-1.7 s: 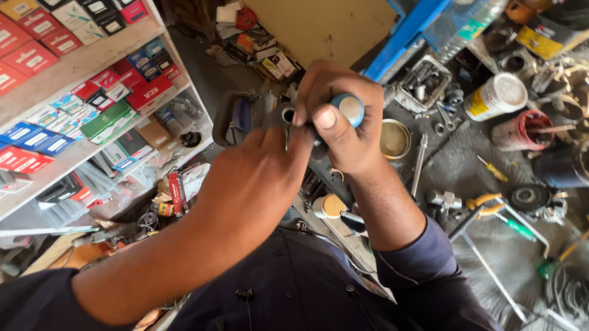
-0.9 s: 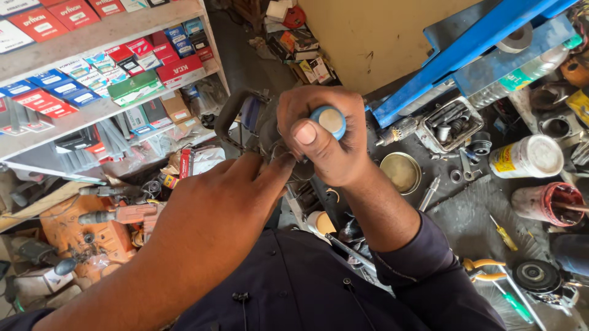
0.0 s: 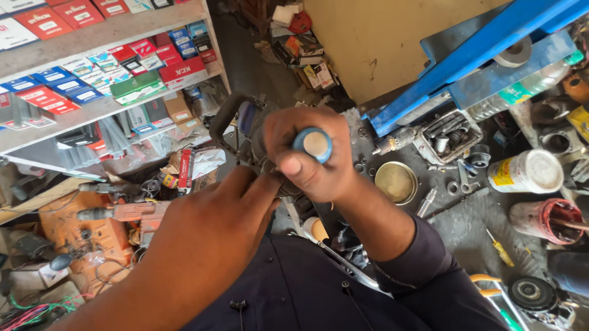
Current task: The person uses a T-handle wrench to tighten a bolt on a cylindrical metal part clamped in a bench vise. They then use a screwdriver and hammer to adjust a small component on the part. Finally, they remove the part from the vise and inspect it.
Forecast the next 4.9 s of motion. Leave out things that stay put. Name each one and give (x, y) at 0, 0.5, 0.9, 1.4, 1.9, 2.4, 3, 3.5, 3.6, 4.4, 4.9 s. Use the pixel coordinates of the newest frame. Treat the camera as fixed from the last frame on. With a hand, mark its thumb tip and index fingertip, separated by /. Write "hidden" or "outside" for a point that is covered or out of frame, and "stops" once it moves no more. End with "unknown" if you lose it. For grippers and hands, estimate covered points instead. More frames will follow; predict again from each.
blue-handled screwdriver: (310, 147) (334, 162) (310, 175) (281, 185) (263, 182) (249, 144) hidden hidden hidden hidden hidden
adjustable wrench: hidden (220, 227) (220, 227) (223, 222) (204, 230) (204, 225) (208, 210) (207, 212) (211, 212) (236, 222) (252, 222)
left hand: (273, 206)/(278, 172) (338, 171)/(369, 145) (314, 180)/(321, 198) (307, 172)/(279, 174) (255, 171)/(236, 186) (238, 174)/(248, 149) (230, 147)/(236, 142) (218, 144)/(227, 150) (219, 147)/(225, 151) (197, 165)/(205, 148) (252, 178)/(260, 175)
right hand: (287, 172)/(290, 157) (304, 145)/(299, 122) (251, 267)/(241, 233) (215, 242)/(203, 222) (199, 230)/(170, 244) (194, 223)/(199, 200) (191, 212)/(180, 193) (189, 215)/(169, 208) (195, 212)/(171, 211) (222, 227)/(196, 249) (237, 223)/(241, 219)

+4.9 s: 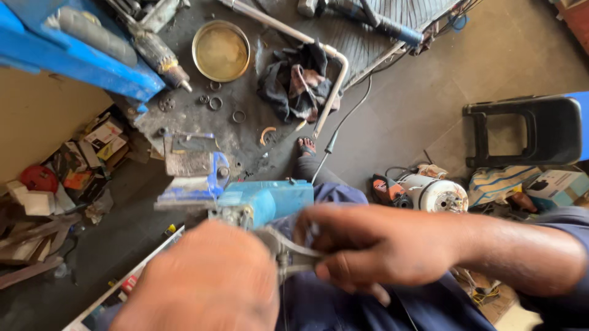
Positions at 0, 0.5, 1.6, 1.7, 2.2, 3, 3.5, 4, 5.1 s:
blue-handled screwdriver: hidden (347, 179) (392, 182) (394, 174) (387, 142) outside outside stops
adjustable wrench: (313, 260) (367, 205) (410, 214) (414, 204) (418, 160) outside outside stops
dark and pink rag: (298, 83) (298, 83) (298, 83) (298, 83) (298, 83) (298, 83) (298, 83) (302, 67) (335, 142)
left hand: (268, 317)/(260, 297) (176, 292)/(154, 265) (312, 247)/(314, 248) (314, 241)/(319, 244) (326, 223)/(326, 224) (334, 238)/(332, 231) (348, 224)/(345, 219) (331, 218)/(329, 213) (346, 143)/(335, 127)
right hand: (319, 276)/(311, 263) (339, 226)/(345, 200) (421, 190)/(409, 193) (423, 180)/(412, 184) (410, 135)/(405, 143) outside (343, 107)/(335, 91) (328, 96)/(316, 86) (364, 130)/(339, 102)

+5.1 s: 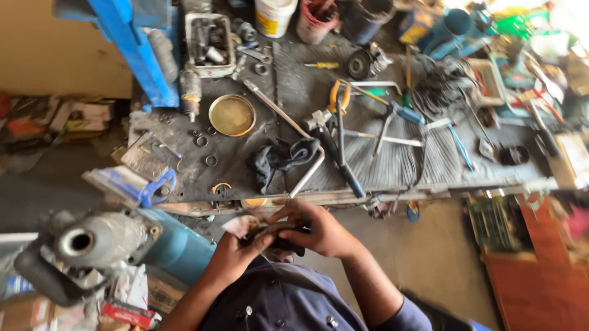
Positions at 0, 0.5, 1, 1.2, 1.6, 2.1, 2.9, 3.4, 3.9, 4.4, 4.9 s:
blue and grey rotary hammer drill with side handle: (133, 244) (133, 244) (133, 244) (133, 244) (133, 244) (133, 244) (150, 240) (154, 244) (146, 246) stops
dark and pink rag: (262, 232) (266, 228) (251, 287) (239, 291) (225, 298) (300, 186) (294, 112) stops
left hand: (268, 236)/(269, 220) (280, 227)/(271, 231) (257, 296)/(241, 293) (253, 289)/(237, 291) (239, 328)/(221, 322) outside/(79, 329) (131, 316)/(85, 294) (104, 292)/(71, 280) (94, 291)/(66, 275) (87, 295)/(69, 277) (93, 296)/(93, 283)
right hand: (287, 234)/(281, 202) (301, 222)/(301, 216) (278, 281)/(254, 261) (266, 295)/(242, 277) (239, 314)/(218, 303) (284, 201)/(283, 183) (179, 262)/(182, 222) (184, 258)/(185, 237) (175, 265)/(176, 239) (178, 261)/(178, 238) (182, 240)/(178, 233)

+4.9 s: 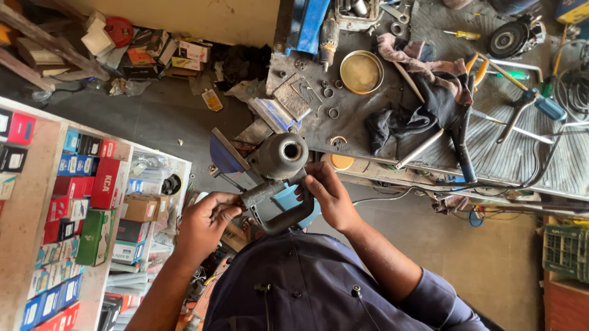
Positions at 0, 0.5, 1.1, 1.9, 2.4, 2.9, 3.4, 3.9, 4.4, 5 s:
left hand: (242, 202)/(242, 192) (251, 209)/(266, 188) (247, 210)/(241, 205) (255, 209)/(248, 210) (270, 209)/(272, 180) (270, 202)/(255, 180) (270, 202)/(248, 198) (274, 198)/(260, 185) (238, 185)/(269, 168) (247, 223)/(247, 223)
right hand: (310, 177)/(303, 170) (311, 168)/(305, 166) (312, 176)/(303, 170) (308, 169)/(305, 174) (312, 164)/(307, 169) (299, 188)/(299, 182) (298, 182)/(305, 183) (296, 187)/(304, 169) (302, 183)/(302, 167) (339, 191)/(344, 183)

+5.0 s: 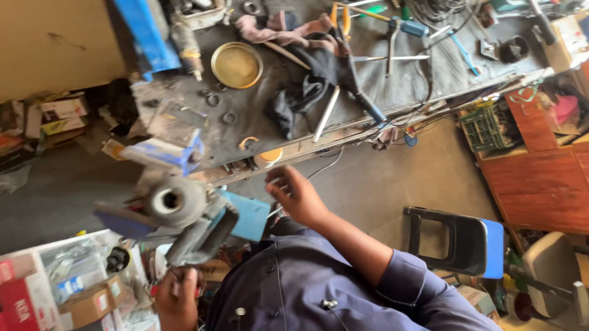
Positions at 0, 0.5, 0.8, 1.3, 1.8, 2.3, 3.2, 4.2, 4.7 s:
blue and grey rotary hammer drill with side handle: (195, 213) (195, 213) (195, 213) (195, 213) (195, 213) (191, 201) (197, 198) (197, 203) (192, 203)
hammer with black and blue handle: (361, 97) (352, 92) (359, 62) (376, 38) (285, 161) outside (169, 320) (186, 294) (241, 254)
left hand: (197, 266)/(198, 265) (309, 185)/(306, 179) (376, 115)/(368, 99) (339, 151)/(336, 145) (341, 182)/(309, 171) outside outside/(141, 324) (182, 297)/(187, 299) (253, 266)/(247, 263)
right hand: (269, 188)/(271, 178) (359, 119)/(370, 97) (386, 69)/(379, 76) (404, 40)/(407, 68) (314, 202)/(299, 190) (219, 214)/(213, 182) (231, 201)/(221, 192) (235, 204)/(228, 196) (289, 256)/(268, 237)

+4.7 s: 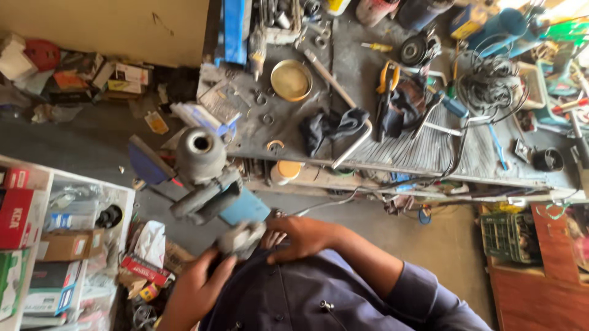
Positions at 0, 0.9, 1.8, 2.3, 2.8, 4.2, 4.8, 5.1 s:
hammer with black and blue handle: (225, 253) (381, 106) stops
long metal bolt: hidden hidden (252, 161) (250, 156) (239, 160) (235, 156) stops
left hand: (234, 256)/(230, 253) (202, 218)/(168, 219) (211, 204)/(190, 195) (218, 206)/(198, 197) (216, 187)/(198, 186) (221, 192)/(204, 188) (222, 187)/(208, 193) (217, 179)/(203, 191)
right hand: (271, 260)/(259, 236) (320, 131)/(319, 119) (256, 166)/(254, 160) (266, 149)/(260, 142) (250, 160)/(244, 154) (229, 185)/(226, 161) (231, 182)/(226, 161) (224, 182)/(234, 162)

